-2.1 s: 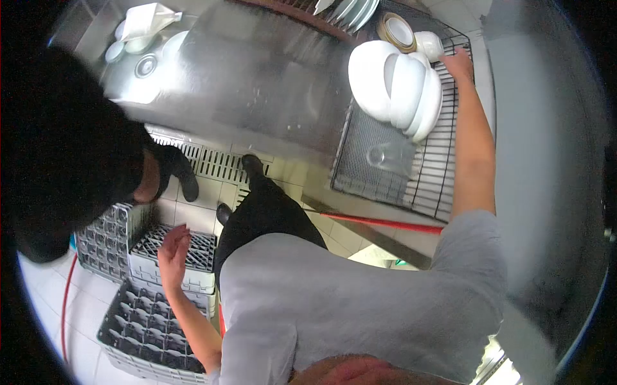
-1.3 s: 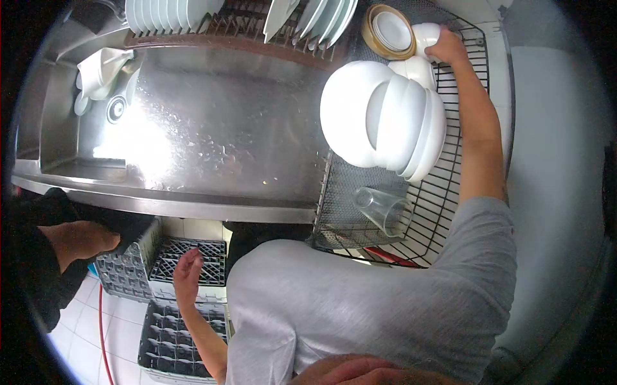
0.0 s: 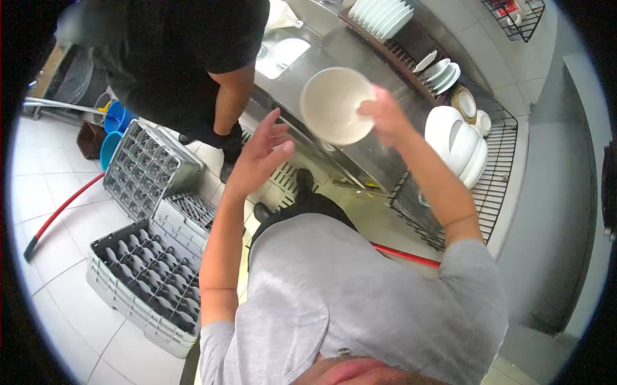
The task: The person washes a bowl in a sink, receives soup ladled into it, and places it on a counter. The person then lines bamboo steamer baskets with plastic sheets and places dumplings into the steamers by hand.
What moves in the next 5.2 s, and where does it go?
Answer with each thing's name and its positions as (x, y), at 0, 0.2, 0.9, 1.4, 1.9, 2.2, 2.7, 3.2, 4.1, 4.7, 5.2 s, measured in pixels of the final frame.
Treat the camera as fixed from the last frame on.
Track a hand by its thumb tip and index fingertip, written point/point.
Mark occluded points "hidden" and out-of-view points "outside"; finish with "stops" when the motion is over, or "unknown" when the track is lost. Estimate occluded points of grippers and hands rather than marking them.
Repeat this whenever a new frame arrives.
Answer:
small white bowl: (337, 105) (289, 130) (294, 46) (266, 35) (243, 13) outside (279, 2) outside (286, 5) outside (288, 16)
left hand: (288, 144)/(280, 114) (273, 139)/(275, 116) (279, 47)/(274, 35) (255, 37)/(247, 25) (231, 15)/(231, 12) (239, 1)/outside (269, 1)/(271, 0) outside (286, 0)/(285, 3) outside (289, 4)/(283, 1)
right hand: (359, 108)/(350, 90) (309, 126)/(299, 111) outside/(323, 3) outside outside outside outside (293, 7)/(294, 6) (289, 16)/(292, 13) (285, 9)/(284, 9) outside

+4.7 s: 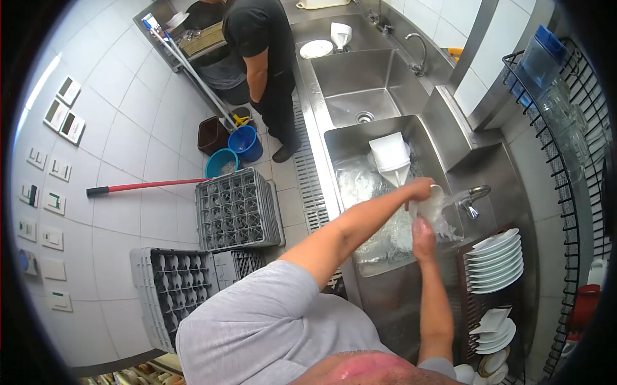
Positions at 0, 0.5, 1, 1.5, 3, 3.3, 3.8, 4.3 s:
small white bowl: (429, 204) (417, 219) (424, 210) (413, 171) (187, 311) (164, 350) outside outside
left hand: (428, 194)/(434, 184) (426, 206)/(425, 192) (417, 201)/(429, 193) (403, 159)/(429, 147) (184, 311)/(166, 292) (170, 355)/(147, 342) outside outside
right hand: (415, 224)/(416, 217) (434, 190)/(431, 192) (455, 210)/(458, 208) (472, 206)/(467, 210) (266, 283)/(262, 274) (220, 286)/(219, 287) (192, 370)/(195, 367) (175, 382)/(175, 377)

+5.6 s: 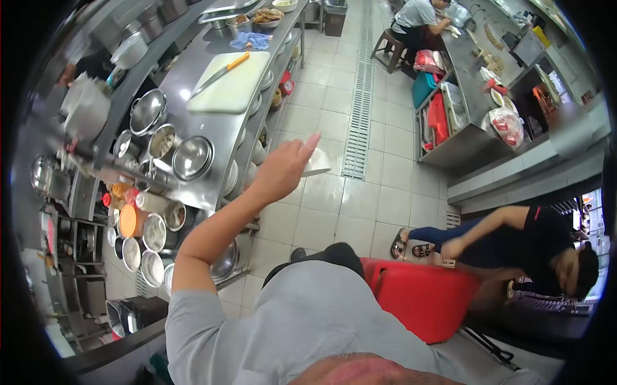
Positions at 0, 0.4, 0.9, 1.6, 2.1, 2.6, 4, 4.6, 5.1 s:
small white bowl: (316, 163) (338, 67) (308, 38) (304, 8) (301, 6) (298, 1) outside outside outside
left hand: (299, 162)/(315, 134) (324, 62)/(331, 47) (301, 38)/(300, 38) (303, 7)/(299, 11) (303, 5)/(297, 10) outside/(295, 5) outside outside outside
right hand: (366, 287)/(368, 290) (379, 210)/(384, 210) (379, 66)/(381, 68) outside outside outside outside outside outside

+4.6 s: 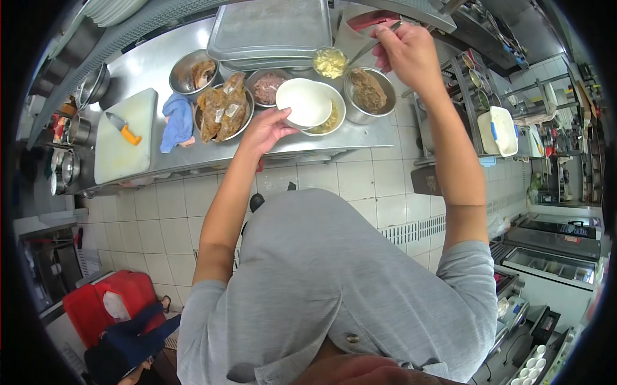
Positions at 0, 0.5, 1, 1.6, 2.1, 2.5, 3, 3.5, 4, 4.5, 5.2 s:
small white bowl: (304, 103) (306, 97) (281, 98) (258, 109) (269, 108) (301, 103) (300, 97) (285, 81) (264, 98) (272, 102) (303, 102)
metal soup ladle: (343, 61) (317, 78) (336, 76) (327, 107) (338, 91) (322, 78) (327, 65) (329, 90) (327, 105) (347, 83) (324, 78)
left hand: (287, 110)/(293, 108) (291, 104)/(297, 100) (265, 109)/(270, 101) (240, 123)/(246, 114) (252, 120)/(259, 113) (283, 110)/(290, 107) (282, 107)/(286, 102) (264, 94)/(271, 87) (247, 110)/(253, 102) (254, 114)/(260, 106) (284, 111)/(290, 107)
right hand: (378, 29)/(377, 44) (342, 104)/(338, 91) (361, 77)/(361, 74) (335, 97)/(333, 101) (367, 66)/(363, 75) (349, 64)/(350, 65) (359, 80)/(358, 73) (339, 99)/(341, 99) (343, 88)/(340, 96) (377, 56)/(373, 65) (351, 52)/(352, 60)

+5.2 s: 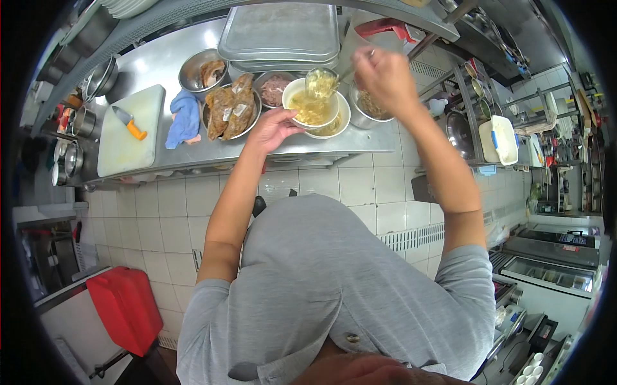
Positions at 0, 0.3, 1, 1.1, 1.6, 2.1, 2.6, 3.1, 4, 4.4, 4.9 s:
small white bowl: (310, 104) (312, 101) (308, 101) (310, 102) (282, 93) (267, 100) (270, 103) (286, 105) (312, 97) (311, 97) (283, 87)
metal soup ladle: (333, 81) (325, 79) (350, 81) (348, 78) (334, 98) (319, 115) (339, 110) (353, 74) (323, 80) (336, 66) (333, 96)
left hand: (292, 112)/(297, 109) (293, 109)/(298, 105) (291, 111)/(294, 106) (292, 111)/(295, 107) (262, 107)/(267, 101) (249, 114)/(255, 102) (251, 116)/(257, 108) (268, 116)/(272, 110) (292, 107)/(297, 103) (292, 106)/(297, 101) (264, 100)/(271, 93)
right hand: (358, 58)/(359, 65) (348, 102)/(346, 91) (383, 73)/(380, 79) (381, 70)/(379, 76) (344, 98)/(345, 96) (329, 116)/(331, 116) (360, 91)/(355, 99) (391, 47)/(385, 55) (342, 83)/(345, 80) (367, 85)/(366, 78) (343, 109)/(344, 104)

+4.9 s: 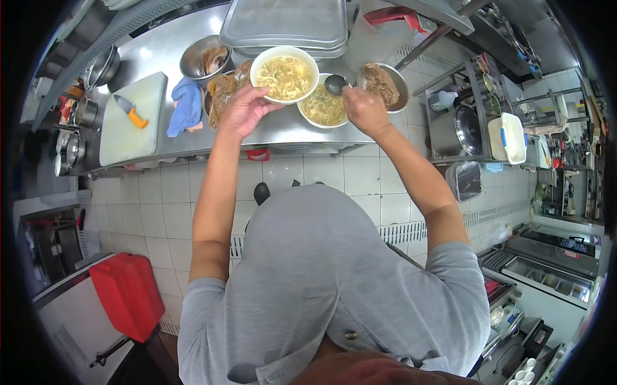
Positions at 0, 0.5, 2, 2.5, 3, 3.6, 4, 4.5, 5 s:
small white bowl: (284, 74) (278, 81) (313, 79) (315, 77) (287, 77) (273, 80) (275, 79) (280, 83) (302, 80)
metal soup ladle: (337, 85) (341, 107) (342, 47) (328, 52) (340, 89) (335, 100) (349, 79) (364, 59) (339, 38)
left hand: (264, 88)/(271, 80) (257, 95)/(265, 86) (292, 89)/(299, 84) (294, 86)/(299, 81) (265, 90)/(273, 83) (252, 93)/(260, 85) (254, 94)/(262, 86) (262, 96)/(265, 91) (282, 90)/(288, 85)
right hand: (348, 98)/(348, 93) (354, 94)/(350, 102) (379, 17)/(374, 27) (362, 74)/(361, 63) (357, 89)/(358, 88) (351, 84)/(347, 93) (374, 64)/(368, 72) (403, 34)/(397, 43) (389, 9)/(379, 16)

